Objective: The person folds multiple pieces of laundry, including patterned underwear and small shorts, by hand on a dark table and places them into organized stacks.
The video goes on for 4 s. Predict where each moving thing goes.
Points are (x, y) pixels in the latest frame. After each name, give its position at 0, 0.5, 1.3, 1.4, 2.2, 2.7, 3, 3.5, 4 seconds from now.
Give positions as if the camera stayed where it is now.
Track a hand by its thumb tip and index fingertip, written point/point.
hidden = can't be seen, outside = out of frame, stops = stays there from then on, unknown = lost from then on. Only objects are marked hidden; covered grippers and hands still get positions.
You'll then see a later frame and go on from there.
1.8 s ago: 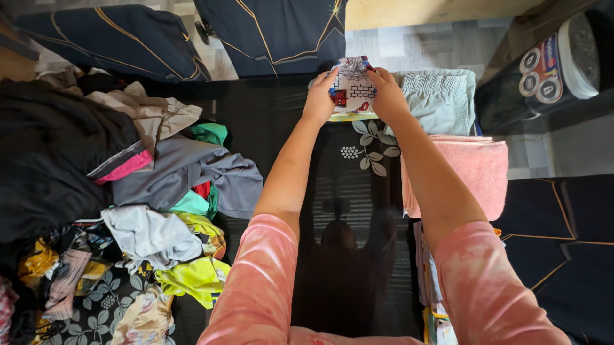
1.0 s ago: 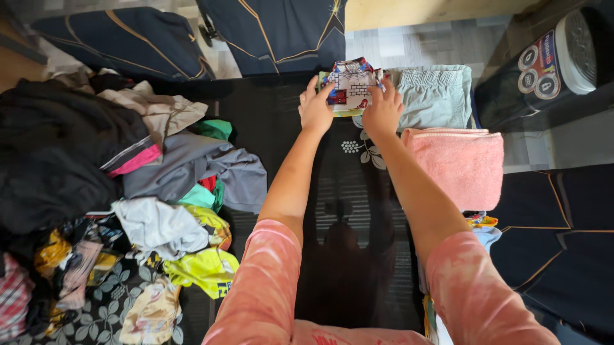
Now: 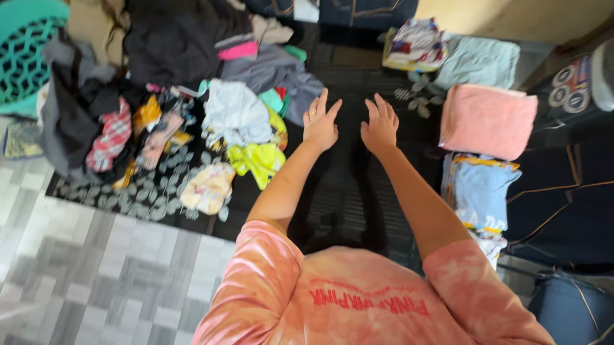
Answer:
small orange cartoon-print shorts: (207, 188) (207, 188) (241, 197) (243, 200) (312, 178) (344, 177) (352, 182) (356, 183) (354, 177)
left hand: (332, 129)/(340, 102) (283, 173)/(278, 147) (262, 204)/(248, 189) (257, 197)/(248, 185) (307, 158)/(310, 153) (342, 153)/(344, 155) (342, 161)/(344, 154) (361, 172)/(360, 171) (367, 170)/(369, 162)
right hand: (365, 126)/(367, 101) (309, 160)/(306, 137) (279, 192)/(272, 172) (280, 192)/(273, 172) (317, 156)/(325, 161) (359, 152)/(358, 149) (353, 169)/(365, 150) (375, 165)/(373, 158) (372, 163)/(368, 162)

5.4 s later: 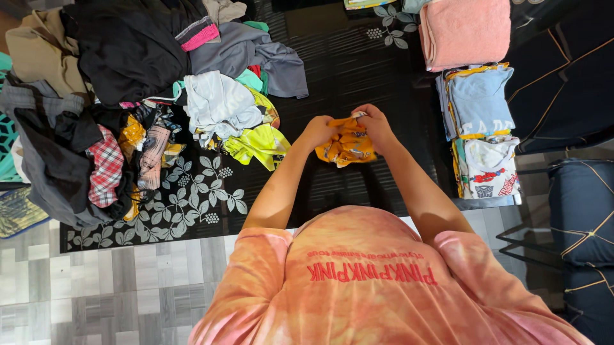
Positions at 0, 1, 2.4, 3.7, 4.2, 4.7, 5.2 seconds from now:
small orange cartoon-print shorts: (347, 142) (348, 136) (345, 128) (368, 106) (365, 121) (349, 143) (350, 147)
left hand: (340, 131)/(338, 129) (338, 110)/(350, 115) (345, 97)/(345, 102) (337, 78)/(344, 74) (334, 123)/(330, 110) (321, 154)/(314, 142) (336, 185)/(337, 162)
right hand: (355, 118)/(353, 113) (356, 123)/(362, 118) (356, 117)/(355, 106) (408, 100)/(411, 86) (369, 160)/(366, 154) (358, 177)/(358, 173) (367, 178)/(371, 177)

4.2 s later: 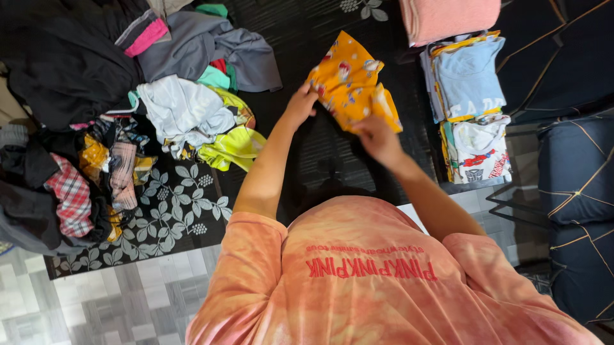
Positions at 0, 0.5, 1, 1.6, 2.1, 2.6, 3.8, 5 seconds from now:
small orange cartoon-print shorts: (353, 86) (338, 113) (340, 116) (341, 118) (341, 118) (342, 106) (343, 97) (351, 107)
left hand: (319, 91)/(314, 76) (310, 127)/(301, 115) (329, 159)/(327, 135) (330, 165)/(333, 148) (321, 165)/(326, 158) (329, 153)/(326, 140) (319, 108)/(307, 101) (325, 135)/(315, 131)
right hand: (361, 132)/(357, 127) (351, 150)/(350, 146) (362, 147)/(366, 146) (377, 154)/(376, 144) (364, 174)/(366, 154) (379, 147)/(375, 140) (363, 85)/(367, 61) (340, 155)/(337, 129)

